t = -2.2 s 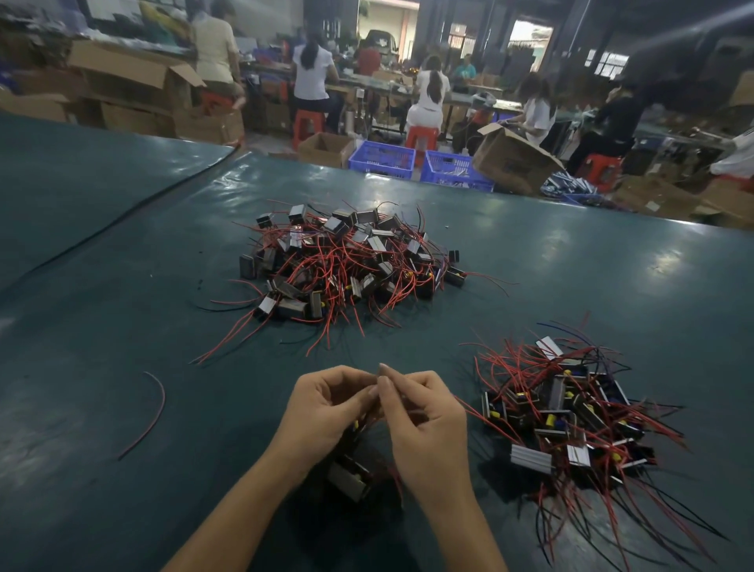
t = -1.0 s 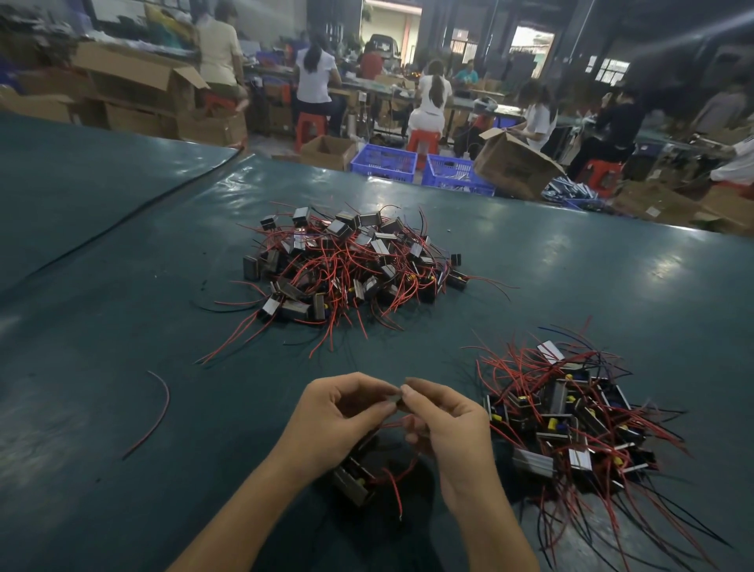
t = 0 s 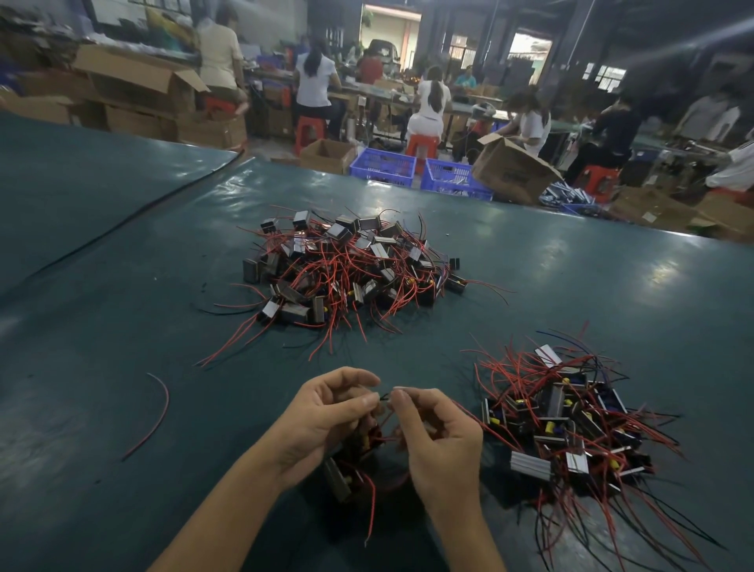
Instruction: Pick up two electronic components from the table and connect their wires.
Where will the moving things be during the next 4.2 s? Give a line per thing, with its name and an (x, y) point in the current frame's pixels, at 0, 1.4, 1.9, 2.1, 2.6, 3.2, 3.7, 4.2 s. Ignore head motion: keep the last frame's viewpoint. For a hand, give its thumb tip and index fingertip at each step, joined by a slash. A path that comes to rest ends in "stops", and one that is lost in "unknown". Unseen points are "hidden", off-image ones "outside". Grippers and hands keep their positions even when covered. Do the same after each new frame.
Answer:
left hand: (381, 404)/(381, 386) (387, 426)/(394, 424) (384, 403)/(389, 386) (379, 398)/(381, 378) (384, 405)/(383, 374) (378, 404)/(377, 386) (385, 411)/(383, 391) (380, 404)/(374, 376)
right hand: (395, 396)/(391, 399) (390, 407)/(396, 436) (401, 395)/(402, 396) (415, 397)/(413, 388) (391, 402)/(388, 415) (382, 410)/(384, 414) (390, 406)/(386, 418) (386, 406)/(382, 427)

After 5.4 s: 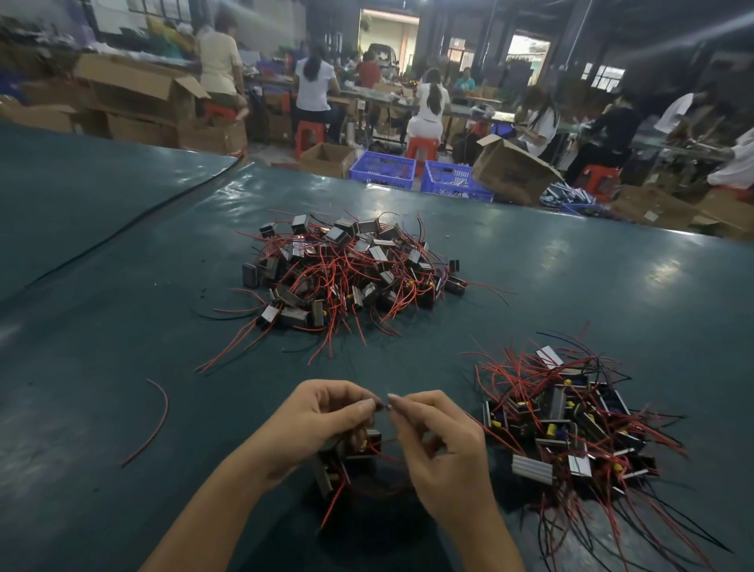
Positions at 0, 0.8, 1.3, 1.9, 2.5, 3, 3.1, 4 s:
left hand: (375, 407)/(384, 411) (382, 416)/(392, 413) (376, 406)/(386, 410) (375, 407)/(385, 407) (378, 416)/(385, 417) (340, 377)/(341, 366) (333, 377)/(332, 372) (380, 450)/(372, 446)
right hand: (394, 412)/(386, 395) (394, 406)/(390, 437) (389, 409)/(388, 405) (389, 408)/(387, 435) (379, 415)/(392, 433) (364, 451)/(374, 429) (367, 447)/(379, 443) (381, 423)/(375, 424)

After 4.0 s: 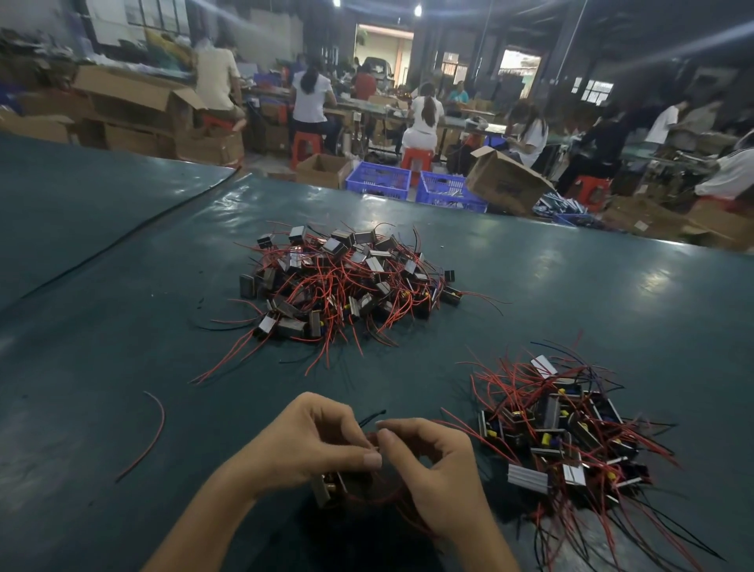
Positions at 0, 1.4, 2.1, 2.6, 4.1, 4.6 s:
pair of electronic components with red and black wires: (335, 486) (352, 463) (343, 476) (340, 482) (348, 483) (336, 487)
left hand: (378, 462)/(370, 458) (367, 409)/(391, 400) (373, 428)/(382, 430) (369, 440)/(376, 441) (382, 438)/(382, 435) (375, 433)/(375, 432)
right hand: (379, 436)/(372, 437) (387, 436)/(393, 424) (374, 437)/(380, 433) (373, 437)/(378, 442) (387, 418)/(392, 462) (384, 430)/(385, 442)

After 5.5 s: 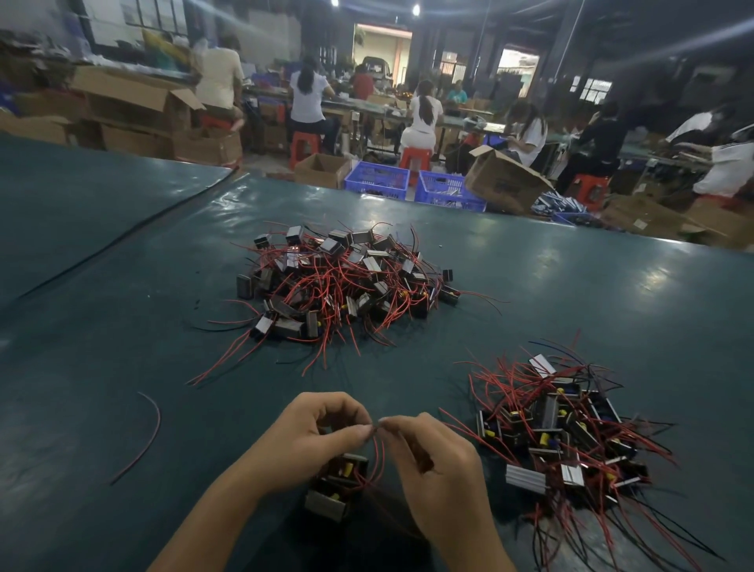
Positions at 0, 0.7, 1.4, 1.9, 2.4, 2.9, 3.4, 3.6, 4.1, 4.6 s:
left hand: (372, 428)/(373, 430) (370, 422)/(370, 425) (377, 451)/(373, 448) (367, 428)/(366, 429) (369, 421)/(371, 426) (372, 433)/(374, 432) (372, 437)/(373, 439) (375, 443)/(377, 440) (374, 432)/(371, 431) (376, 440)/(374, 436)
right hand: (383, 429)/(380, 421) (376, 428)/(375, 433) (378, 435)/(380, 460) (374, 431)/(373, 429) (375, 429)/(371, 440) (377, 427)/(375, 454) (367, 431)/(359, 439) (375, 428)/(373, 457) (383, 427)/(377, 436) (381, 441)/(383, 476)

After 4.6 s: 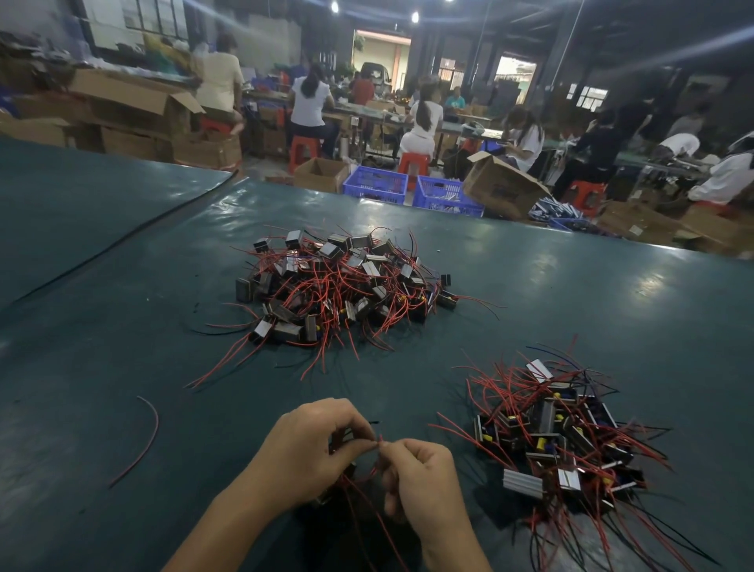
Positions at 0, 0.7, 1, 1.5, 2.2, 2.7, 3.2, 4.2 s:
left hand: (375, 444)/(373, 440) (370, 455)/(370, 452) (373, 451)/(371, 449) (367, 433)/(364, 432) (366, 428)/(363, 429) (370, 430)/(366, 427) (370, 445)/(366, 444) (367, 428)/(364, 426)
right hand: (379, 446)/(381, 480) (371, 442)/(387, 471) (383, 436)/(395, 485) (368, 434)/(371, 438) (374, 429)/(374, 433) (370, 434)/(367, 452) (368, 442)/(371, 444) (368, 434)/(366, 434)

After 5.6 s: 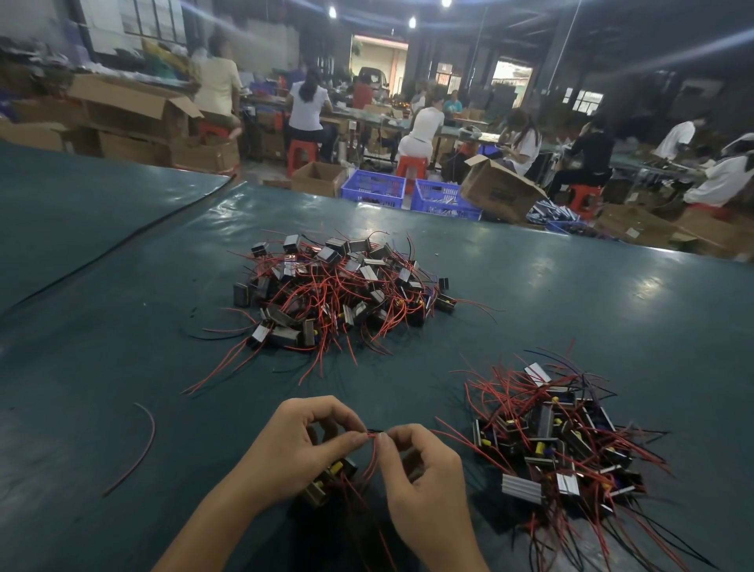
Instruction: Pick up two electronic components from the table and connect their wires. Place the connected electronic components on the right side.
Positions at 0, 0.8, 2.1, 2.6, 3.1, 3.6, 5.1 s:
pair of electronic components with red and black wires: (328, 481) (328, 484) (388, 442) (520, 388) (506, 383) stops
small electronic component with red wires: hidden hidden hidden hidden (366, 273) (358, 306) (277, 407)
left hand: (368, 438)/(365, 434) (369, 445)/(366, 442) (329, 394)/(334, 399) (311, 391)/(316, 396) (297, 372)/(302, 384) (298, 372)/(302, 385) (277, 360)/(283, 355)
right hand: (377, 436)/(375, 454) (376, 446)/(374, 469) (446, 407)/(442, 433) (569, 368)/(601, 348) (353, 284)/(372, 255) (371, 292)/(372, 286) (290, 340)/(294, 307)

